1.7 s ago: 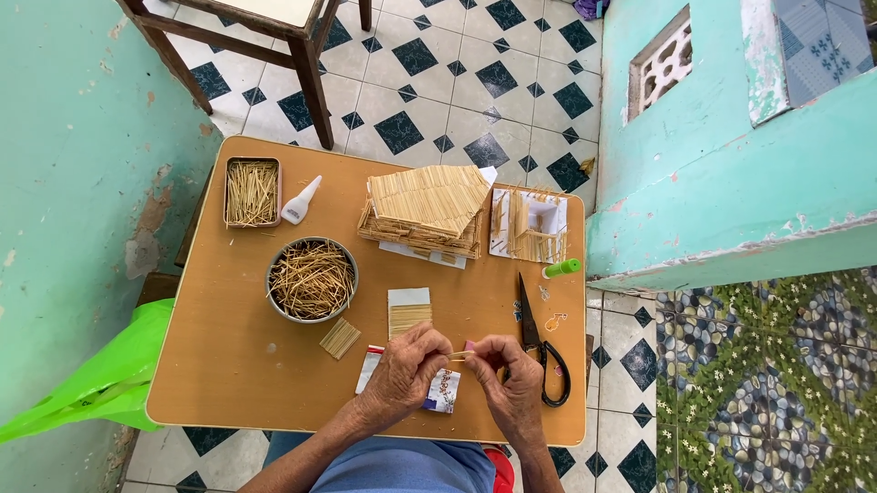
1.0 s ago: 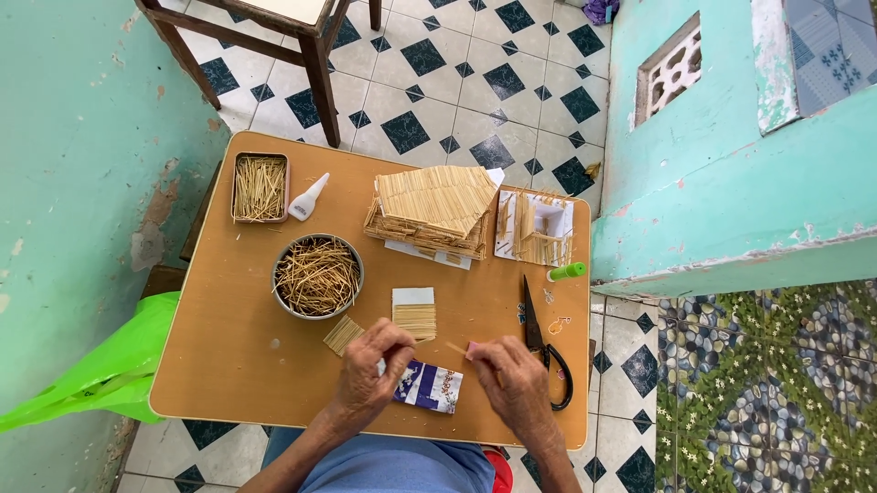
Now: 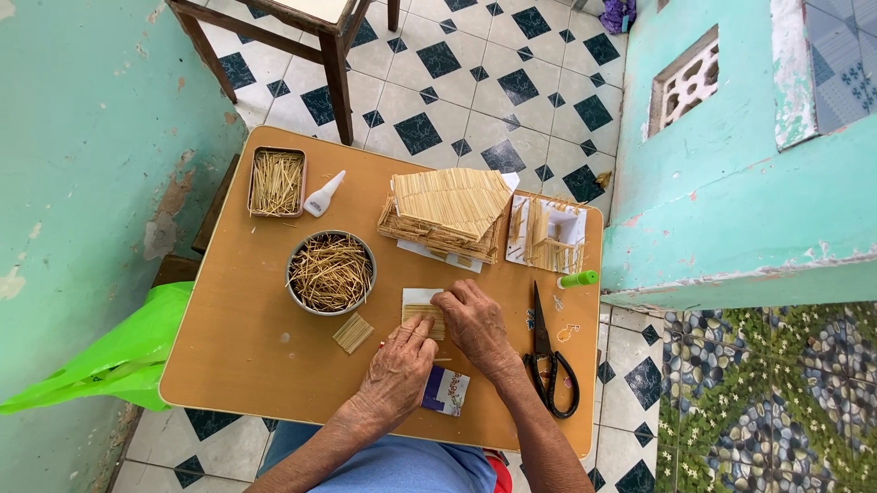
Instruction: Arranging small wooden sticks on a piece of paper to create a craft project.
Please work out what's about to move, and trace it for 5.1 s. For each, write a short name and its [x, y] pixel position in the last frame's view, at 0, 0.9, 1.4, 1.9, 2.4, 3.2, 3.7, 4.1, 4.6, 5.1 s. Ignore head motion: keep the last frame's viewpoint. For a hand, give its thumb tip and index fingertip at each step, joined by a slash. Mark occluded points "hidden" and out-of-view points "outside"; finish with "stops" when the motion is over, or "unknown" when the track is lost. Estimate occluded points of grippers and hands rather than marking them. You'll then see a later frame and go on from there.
left hand: [418, 359]/[429, 353] [405, 344]/[420, 337] [406, 345]/[420, 337] [407, 345]/[421, 336] [407, 347]/[421, 335] [407, 347]/[421, 335] [405, 345]/[420, 334] stops
right hand: [448, 300]/[438, 299] [436, 302]/[433, 298] [435, 302]/[431, 296] [459, 299]/[456, 293] [451, 308]/[449, 305] stops

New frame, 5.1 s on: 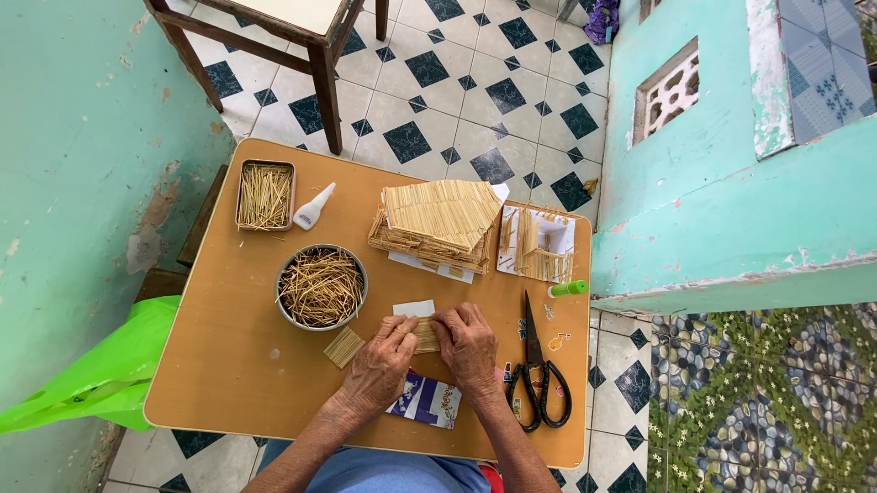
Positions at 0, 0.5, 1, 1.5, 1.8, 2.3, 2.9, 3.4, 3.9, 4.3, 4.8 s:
left hand: [400, 352]/[413, 339] [397, 353]/[414, 341] [400, 357]/[415, 344] [405, 358]/[417, 341] [407, 359]/[415, 348] [402, 354]/[414, 342] [402, 367]/[413, 353] [400, 371]/[412, 351] [402, 373]/[420, 336] [400, 362]/[412, 346] [410, 357]/[411, 359]
right hand: [432, 319]/[438, 317] [433, 319]/[444, 320] [426, 318]/[425, 304] [431, 321]/[431, 303] [433, 318]/[430, 301] [430, 324]/[426, 308] [433, 324]/[431, 304] [430, 327]/[430, 301] [403, 339]/[410, 304] [448, 320]/[448, 302] [442, 359]/[442, 331]

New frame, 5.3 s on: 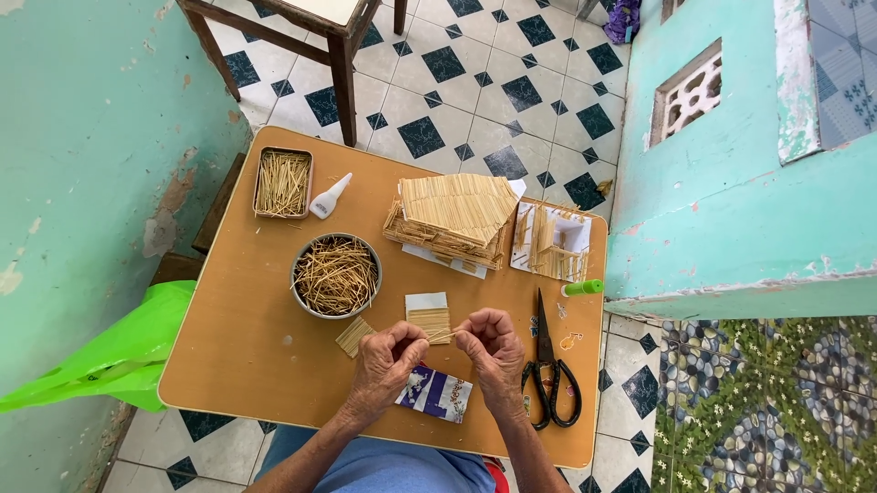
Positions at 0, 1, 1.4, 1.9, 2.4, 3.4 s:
thin wooden stick: [440, 336] [467, 327] [453, 308] [442, 307] [432, 309] [434, 309]
thin wooden stick: [436, 341] [442, 354] [444, 358] [444, 358] [444, 358] hidden
left hand: [427, 341]/[428, 346] [414, 336]/[421, 332] [426, 355]/[443, 336] [418, 360]/[440, 339] [422, 362]/[437, 345] [415, 351]/[430, 339]
right hand: [459, 336]/[471, 322] [485, 328]/[492, 320] [472, 307]/[477, 305] [463, 305]/[468, 304] [453, 307]/[459, 306] [451, 307]/[457, 305]

